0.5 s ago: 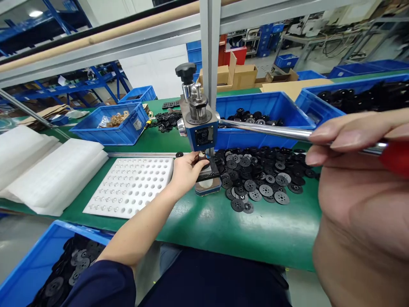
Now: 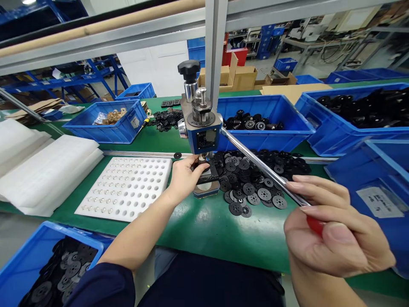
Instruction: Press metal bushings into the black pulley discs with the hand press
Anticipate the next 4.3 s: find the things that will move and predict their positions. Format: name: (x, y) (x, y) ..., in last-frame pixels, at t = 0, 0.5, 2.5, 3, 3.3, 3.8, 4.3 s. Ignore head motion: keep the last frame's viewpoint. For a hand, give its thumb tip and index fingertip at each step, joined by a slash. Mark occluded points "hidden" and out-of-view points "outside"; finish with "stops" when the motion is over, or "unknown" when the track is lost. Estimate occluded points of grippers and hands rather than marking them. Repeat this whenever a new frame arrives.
chrome press lever with red knob: (268, 174) hidden (298, 163) (275, 71) stops
black pulley assembly on metal bushing: (201, 163) (199, 162) (195, 169) (211, 224) (215, 227) (216, 229) (219, 232)
left hand: (206, 163)/(206, 160) (206, 163)/(204, 161) (202, 168)/(196, 168) (209, 222)/(212, 222) (211, 225)/(212, 220) (213, 233)/(212, 223) (216, 233)/(215, 224)

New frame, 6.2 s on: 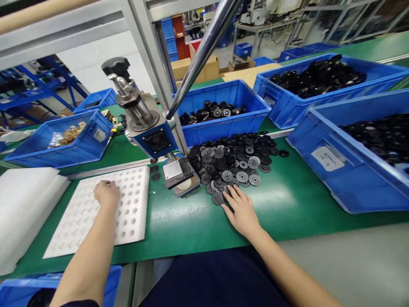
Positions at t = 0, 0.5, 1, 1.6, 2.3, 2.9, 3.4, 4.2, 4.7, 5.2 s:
metal bushing: hidden hidden hidden (203, 218) (199, 217) (194, 216) hidden hidden hidden hidden
black pulley disc: hidden hidden (238, 194) (207, 214) (203, 213) (198, 212) hidden hidden hidden hidden
grey perforated disc: hidden hidden hidden (216, 200) (216, 202) (216, 204) (196, 213) (199, 217) hidden hidden
black pulley disc with hub: hidden hidden hidden (226, 197) (226, 197) (223, 200) (215, 216) (217, 211) (200, 221) (198, 220)
right hand: (225, 204)/(223, 191) (228, 195)/(228, 185) (236, 194)/(240, 186) (212, 217)/(203, 209) (211, 218)/(204, 201) (221, 199)/(219, 190) (215, 221)/(215, 207) (214, 215)/(215, 204) (200, 228)/(198, 215) (200, 227)/(197, 216)

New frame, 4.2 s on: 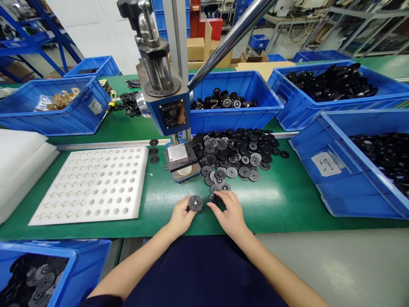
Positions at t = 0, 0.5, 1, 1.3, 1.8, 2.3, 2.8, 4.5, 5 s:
chrome press lever with red knob: (227, 44) (227, 44) (227, 44) (227, 44) (227, 44) (227, 44) (227, 44) (245, 147) (223, 151)
metal bushing: hidden hidden hidden hidden hidden (166, 171) (169, 140) (174, 142) (175, 142)
black pulley disc with hub: (215, 200) (197, 206) (196, 205) (195, 206) (198, 203) (180, 173) (176, 149) stops
left hand: (198, 205)/(200, 206) (199, 208)/(202, 205) (198, 207)/(202, 204) (196, 207)/(201, 206) (197, 207)/(199, 204) (172, 178)/(168, 169) (179, 143)/(173, 138) (184, 148)/(181, 144) (183, 147)/(180, 142)
right hand: (210, 202)/(212, 193) (196, 213)/(195, 201) (195, 212)/(194, 201) (194, 211)/(193, 201) (196, 209)/(195, 196) (215, 196)/(209, 190) (225, 186)/(218, 189) (315, 175)/(290, 182) (263, 182)/(250, 173)

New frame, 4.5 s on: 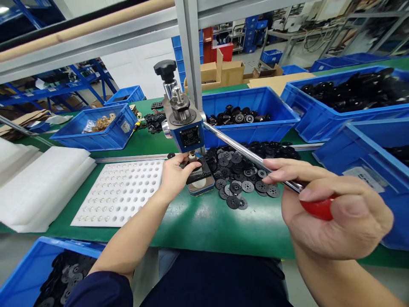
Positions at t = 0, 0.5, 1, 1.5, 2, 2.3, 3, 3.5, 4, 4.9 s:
chrome press lever with red knob: (259, 162) (237, 165) (233, 167) (223, 164) (217, 159) (218, 72) stops
metal bushing: (190, 157) (191, 158) (191, 158) (188, 159) (187, 158) (194, 191) hidden hidden hidden hidden
black pulley disc with hub: (193, 164) (194, 164) (193, 163) (190, 165) (190, 165) (204, 191) (215, 218) (214, 214) stops
left hand: (199, 162)/(197, 159) (198, 162)/(196, 158) (199, 162)/(193, 160) (197, 161)/(188, 159) (198, 159)/(187, 160) (206, 188)/(199, 186) (212, 217)/(215, 216) (213, 216)/(216, 212) (211, 215)/(219, 212) (210, 215)/(217, 212)
right hand: (324, 194)/(299, 200) (278, 199)/(263, 189) (269, 199)/(256, 181) (266, 199)/(256, 181) (277, 200)/(263, 186) (271, 213)/(266, 186) (211, 226)/(214, 212) (227, 213)/(223, 211) (220, 216)/(219, 217) (221, 213)/(218, 213)

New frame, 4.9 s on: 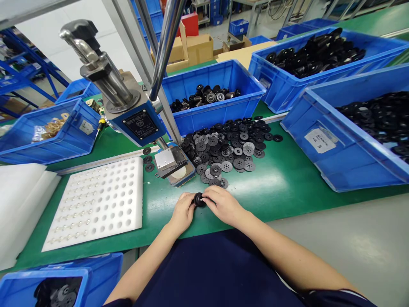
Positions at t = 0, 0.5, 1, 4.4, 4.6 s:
metal bushing: hidden hidden hidden (103, 169) (121, 175)
left hand: (194, 202)/(200, 197) (193, 201)/(198, 198) (195, 201)/(200, 198) (107, 169)/(109, 168) unknown

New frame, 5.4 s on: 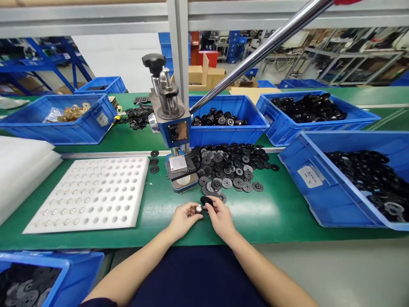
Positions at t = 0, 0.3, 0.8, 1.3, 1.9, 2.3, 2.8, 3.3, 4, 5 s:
metal bushing: (198, 209) (198, 210) (193, 209) (190, 210) (190, 209) hidden hidden hidden hidden hidden
black pulley disc: (206, 201) (202, 206) (199, 206) (195, 207) (195, 205) hidden hidden hidden hidden hidden
grey perforated disc: hidden hidden hidden hidden (225, 180) (194, 206) (194, 207) (192, 206) hidden hidden
black pulley disc with hub: hidden hidden hidden hidden hidden hidden (209, 212) (208, 212) (196, 211) (196, 213)
left hand: (203, 215)/(200, 208) (200, 215)/(201, 209) (199, 213)/(198, 210) (199, 212)/(198, 210) (197, 211)/(196, 210) (195, 210)/(196, 206) (196, 209)/(196, 210) (197, 210)/(195, 212) (196, 213)/(199, 213) (195, 214)/(200, 215)
right hand: (206, 204)/(204, 199) (205, 209)/(197, 200) (208, 211)/(199, 200) (213, 179)/(214, 174) (224, 177)/(221, 176) (220, 175)/(218, 172) (209, 213)/(209, 205) (206, 218)/(207, 204) (196, 216)/(194, 206) (196, 218)/(194, 207)

